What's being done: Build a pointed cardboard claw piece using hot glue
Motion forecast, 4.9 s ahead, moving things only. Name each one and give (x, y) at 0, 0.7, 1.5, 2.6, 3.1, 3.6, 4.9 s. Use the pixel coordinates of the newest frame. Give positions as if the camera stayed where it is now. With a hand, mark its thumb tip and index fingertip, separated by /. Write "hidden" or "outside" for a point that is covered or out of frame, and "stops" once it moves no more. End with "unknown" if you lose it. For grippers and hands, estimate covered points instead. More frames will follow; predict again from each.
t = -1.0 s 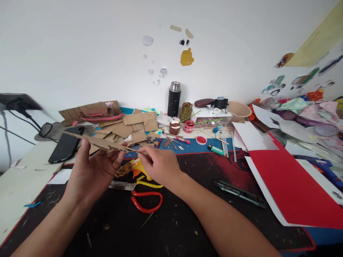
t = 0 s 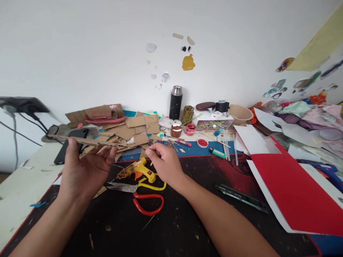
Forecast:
pointed cardboard claw piece: (86, 141) (94, 143) (93, 142) (102, 144) (106, 145) stops
left hand: (70, 139)/(100, 135) (81, 136)/(99, 135) (75, 136)/(100, 133) (84, 139)/(102, 136) (96, 140)/(113, 134) (95, 136)/(111, 133) (92, 138)/(108, 134)
right hand: (146, 150)/(145, 155) (140, 155)/(145, 166) (137, 153)/(150, 169) (135, 159)/(142, 153) (136, 159)/(140, 155) stops

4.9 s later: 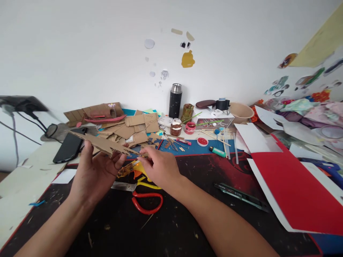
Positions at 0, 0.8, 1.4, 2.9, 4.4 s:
pointed cardboard claw piece: (104, 144) (99, 142) (80, 138) (91, 140) (89, 138)
left hand: (90, 137)/(106, 133) (83, 136)/(100, 135) (66, 137)/(93, 136) (72, 136)/(92, 134) (61, 136)/(91, 132)
right hand: (137, 157)/(138, 153) (139, 156)/(139, 158) (144, 151)/(144, 156) (133, 163)/(137, 168) (125, 170)/(144, 182)

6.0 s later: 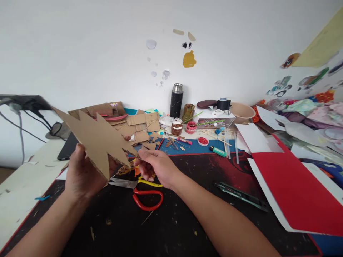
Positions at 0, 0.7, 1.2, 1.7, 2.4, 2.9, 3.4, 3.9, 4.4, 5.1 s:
pointed cardboard claw piece: (98, 138) (90, 135) (97, 136) (91, 135) (101, 139) (99, 136) (106, 128) (100, 128) (95, 127) (105, 129)
left hand: (84, 140)/(102, 124) (73, 129)/(88, 116) (85, 137)/(107, 127) (75, 128)/(95, 121) (85, 139)/(107, 129) (107, 142)/(118, 136) (117, 142)/(108, 148) (107, 140)/(99, 144) (102, 137)/(95, 142) (111, 139)/(102, 145)
right hand: (135, 148)/(135, 165) (140, 148)/(138, 158) (135, 149)/(137, 162) (139, 148)/(139, 158) (133, 158)/(136, 150) (137, 154)/(138, 150) (135, 156)/(135, 159) (135, 156)/(136, 161) (149, 140)/(151, 152) (132, 158)/(131, 158)

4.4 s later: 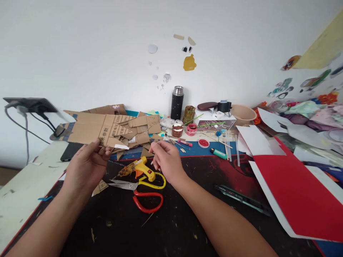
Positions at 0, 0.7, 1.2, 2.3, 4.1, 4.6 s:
pointed cardboard claw piece: (98, 129) (107, 131) (110, 132) (106, 130) (109, 131) (105, 130)
left hand: (105, 138)/(97, 143) (112, 140)/(104, 146) (117, 142)/(108, 148) (105, 140)/(105, 140) unknown
right hand: (150, 142)/(152, 154) (133, 159)/(132, 160) (133, 158)/(135, 164) (126, 167)/(135, 184) (120, 167)/(126, 177) (127, 161)/(128, 173)

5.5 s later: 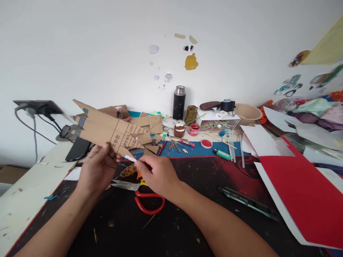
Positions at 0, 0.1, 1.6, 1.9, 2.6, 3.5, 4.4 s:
pointed cardboard claw piece: (108, 132) (108, 132) (91, 166) (133, 189) (131, 174) (131, 183) (128, 182)
left hand: (113, 142)/(107, 148) (113, 142)/(107, 149) (115, 153)/(107, 148) (125, 179)/(131, 164) (118, 160)/(123, 154) (99, 138)/(119, 142) (110, 142)/(113, 151)
right hand: (134, 162)/(133, 168) (134, 162)/(134, 167) (141, 155)/(141, 162) (140, 150)/(135, 158) (144, 145)/(145, 159) (131, 161)/(138, 170) (124, 168)/(142, 176)

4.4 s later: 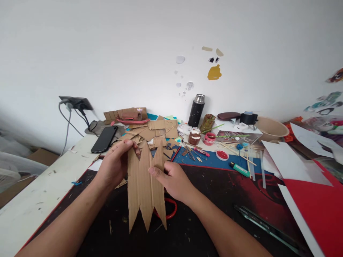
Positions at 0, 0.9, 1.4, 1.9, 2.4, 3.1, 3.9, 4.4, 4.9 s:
pointed cardboard claw piece: (146, 181) (143, 187) (147, 181) (146, 184) (146, 190) (145, 192) (145, 189) stops
left hand: (135, 141)/(135, 150) (120, 131)/(122, 136) (137, 139)/(128, 158) (130, 137)/(140, 139) (135, 140)/(137, 144) (136, 141)/(133, 145) (133, 138)/(139, 140) (136, 140)/(136, 142) (133, 137)/(139, 144)
right hand: (145, 168)/(158, 178) (143, 172)/(157, 182) (150, 163)/(159, 174) (149, 165)/(153, 174) (150, 166)/(147, 174) (147, 168)/(150, 179) (150, 165)/(150, 174) (148, 166)/(150, 176) (147, 167)/(152, 177)

